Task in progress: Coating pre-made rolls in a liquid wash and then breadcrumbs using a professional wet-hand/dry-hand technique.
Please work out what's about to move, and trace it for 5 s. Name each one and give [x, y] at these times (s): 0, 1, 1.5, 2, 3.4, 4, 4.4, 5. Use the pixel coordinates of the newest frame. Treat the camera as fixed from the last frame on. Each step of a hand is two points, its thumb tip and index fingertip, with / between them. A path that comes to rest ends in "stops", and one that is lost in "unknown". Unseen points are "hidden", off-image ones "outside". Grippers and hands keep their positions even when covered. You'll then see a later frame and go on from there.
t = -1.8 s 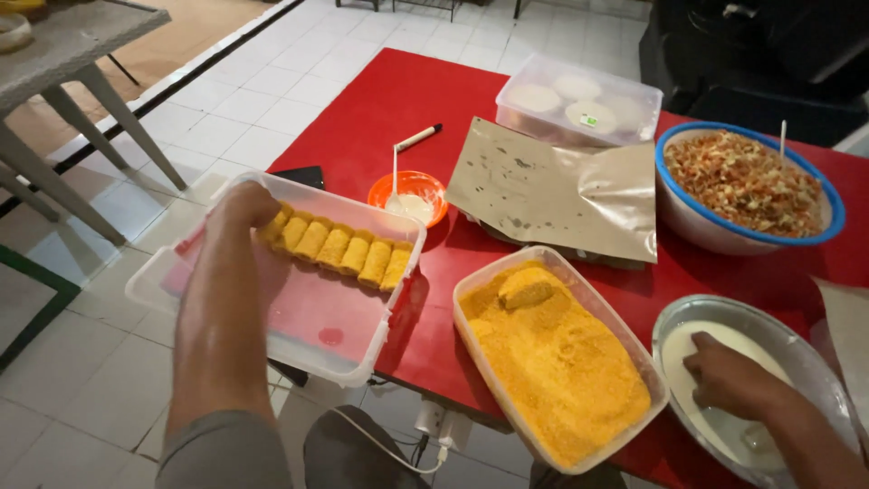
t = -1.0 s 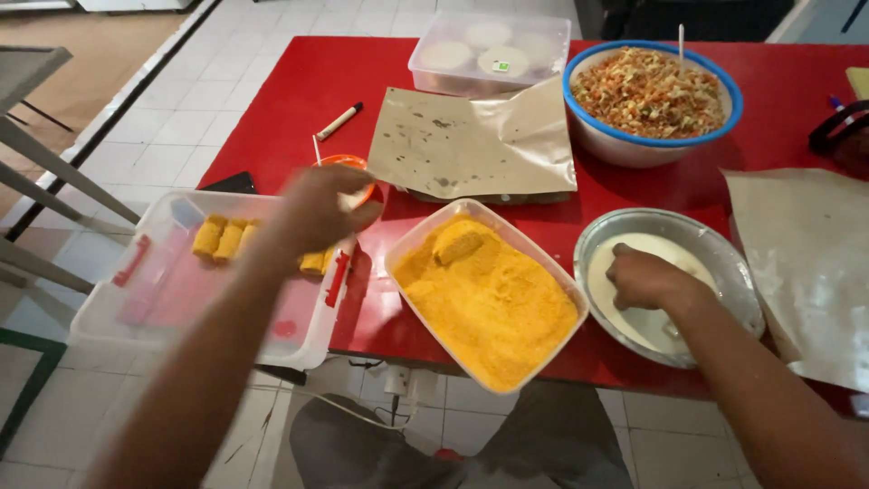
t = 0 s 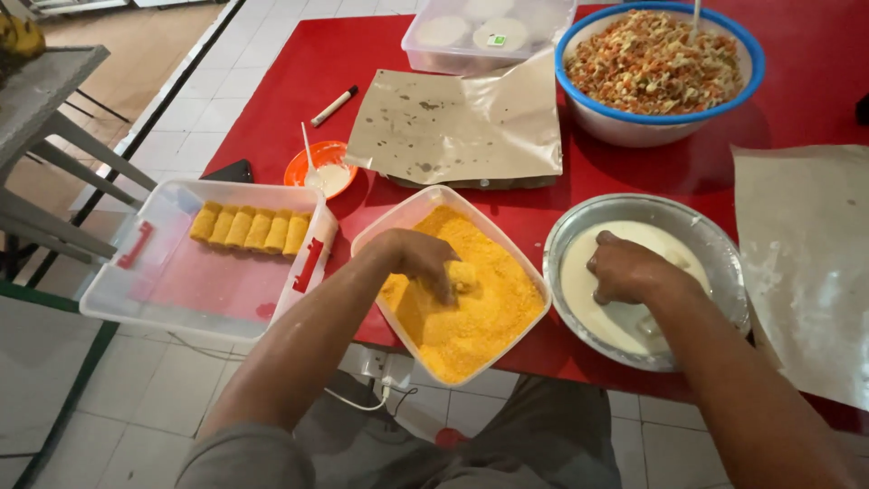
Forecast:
breaded roll: [460, 274] hidden hidden hidden [453, 271] [456, 281] [461, 274] [454, 302]
left hand: [449, 298]/[462, 280] [437, 265]/[452, 253] [411, 323]/[402, 301] [438, 286]/[448, 214] [428, 286]/[453, 267] [449, 330]/[456, 275] [448, 298]/[464, 266] [436, 327]/[459, 290]

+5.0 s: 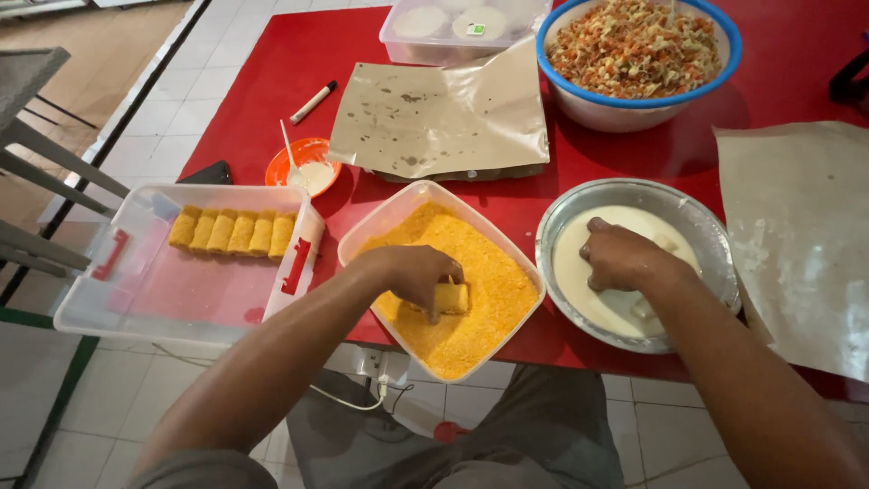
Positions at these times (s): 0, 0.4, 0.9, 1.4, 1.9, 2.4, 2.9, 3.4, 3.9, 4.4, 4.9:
breaded roll: [449, 297] [433, 274] [145, 202] [154, 215] [162, 226] stops
left hand: [433, 323]/[455, 284] [412, 296]/[414, 273] [155, 214]/[137, 211] [157, 206]/[148, 199] [121, 244]/[114, 233] [115, 229]/[122, 206] [193, 229]/[180, 200] [305, 282]/[303, 261] [317, 276]/[323, 268] [331, 278]/[316, 267] [336, 281]/[322, 267]
right hand: [597, 285]/[598, 273] [601, 282]/[608, 276] [607, 286]/[612, 279] [606, 284]/[612, 280] [605, 279]/[615, 276] [607, 282]/[615, 278] [613, 280]/[618, 275] [617, 242]/[600, 223] [667, 221]/[637, 201] [645, 259]/[649, 223] [590, 261]/[606, 216]

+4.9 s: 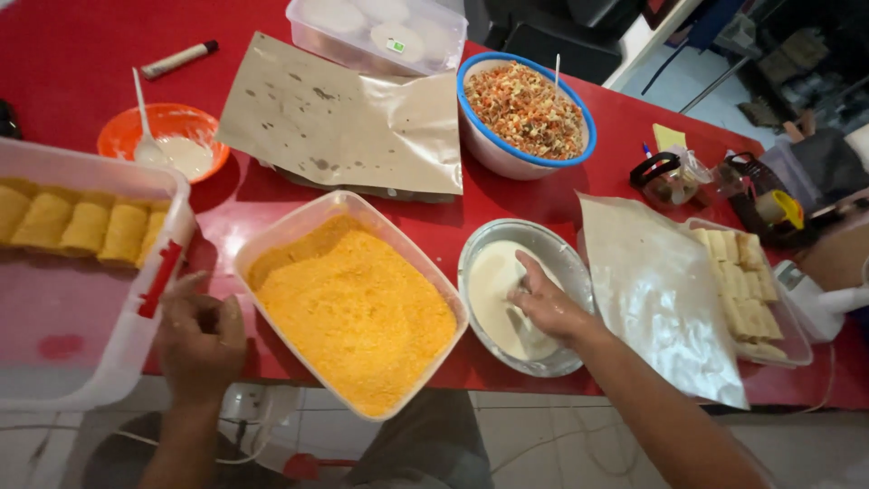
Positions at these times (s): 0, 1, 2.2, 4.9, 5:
pale filled roll: [521, 289] [594, 222] [519, 281] [356, 320] [356, 320]
left hand: [227, 299]/[208, 279] [230, 303]/[215, 299] [242, 308]/[228, 281] [224, 292]/[228, 294] [222, 300]/[222, 285]
right hand: [509, 291]/[517, 251] [583, 216]/[569, 209] [510, 303]/[501, 292] unknown

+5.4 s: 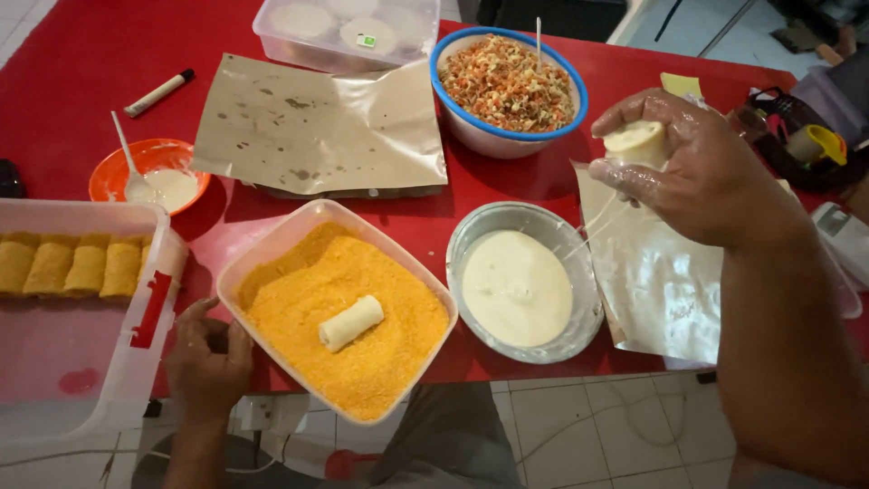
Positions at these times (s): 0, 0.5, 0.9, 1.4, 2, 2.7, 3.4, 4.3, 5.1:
pale filled roll: [635, 145] [631, 140] [529, 277] [556, 221] [535, 262] [299, 281] [319, 267] stops
left hand: [240, 319]/[215, 298] [239, 320]/[216, 298] [238, 323]/[219, 301] [233, 322]/[218, 300] [235, 325]/[218, 302] [231, 326]/[215, 300] [228, 326]/[213, 307] [394, 400]/[398, 387] [373, 390]/[438, 346]
right hand: [590, 173]/[597, 139] [590, 167]/[594, 132] [518, 276]/[515, 261] [558, 235]/[550, 216] [522, 274]/[523, 260] [323, 277]/[277, 265] [509, 279]/[492, 243] [526, 318]/[506, 287] [529, 317]/[516, 295]

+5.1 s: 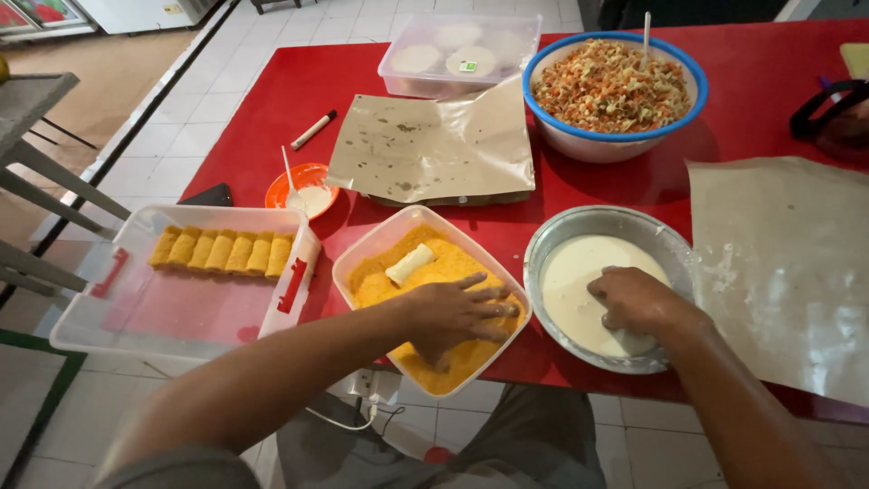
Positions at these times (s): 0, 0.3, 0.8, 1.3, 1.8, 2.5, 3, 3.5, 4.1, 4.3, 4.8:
left hand: [441, 370]/[504, 340] [450, 345]/[491, 328] [422, 329]/[466, 300] [427, 329]/[447, 315] [437, 358]/[491, 336] [411, 289]/[412, 284] [439, 352]/[477, 355] [408, 253]/[412, 261] [425, 358]/[481, 356] [432, 342]/[455, 340] [437, 305]/[435, 251]
right hand: [610, 324]/[598, 301] [610, 322]/[599, 296] [609, 325]/[601, 304] [611, 322]/[598, 297] [606, 318]/[591, 290] [602, 316]/[596, 296] [611, 313]/[616, 307] [611, 310]/[607, 303] [608, 310]/[592, 287] stops

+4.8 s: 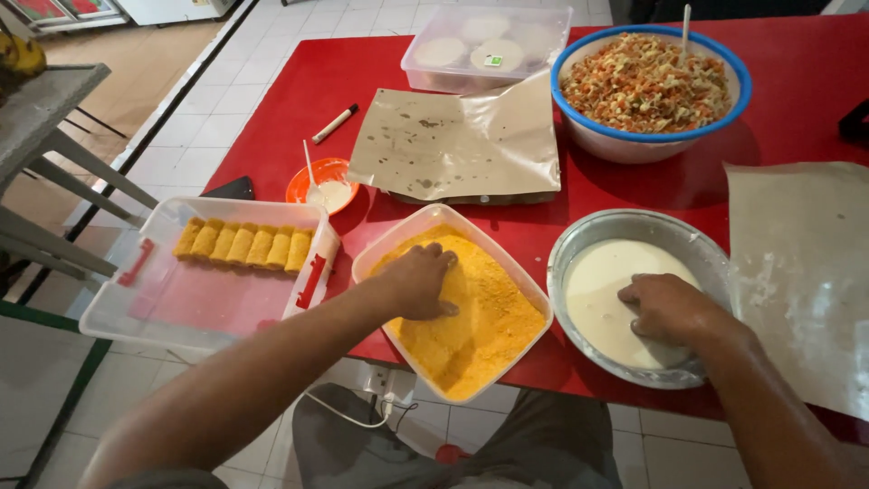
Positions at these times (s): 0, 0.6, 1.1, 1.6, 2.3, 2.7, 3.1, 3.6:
pale filled roll: hidden hidden [471, 316] [468, 330] [464, 318] [475, 337] [473, 326] [470, 299]
left hand: [457, 311]/[456, 254] [502, 338]/[491, 331] [485, 290]/[471, 257] [522, 311]/[494, 319] [501, 284]/[475, 275] [515, 312]/[478, 328] [483, 343]/[467, 329] [482, 325]/[471, 305]
right hand: [640, 322]/[621, 301] [643, 321]/[621, 296] [644, 321]/[634, 316] [644, 320]/[622, 300] [643, 322]/[627, 308] [641, 322]/[620, 302] stops

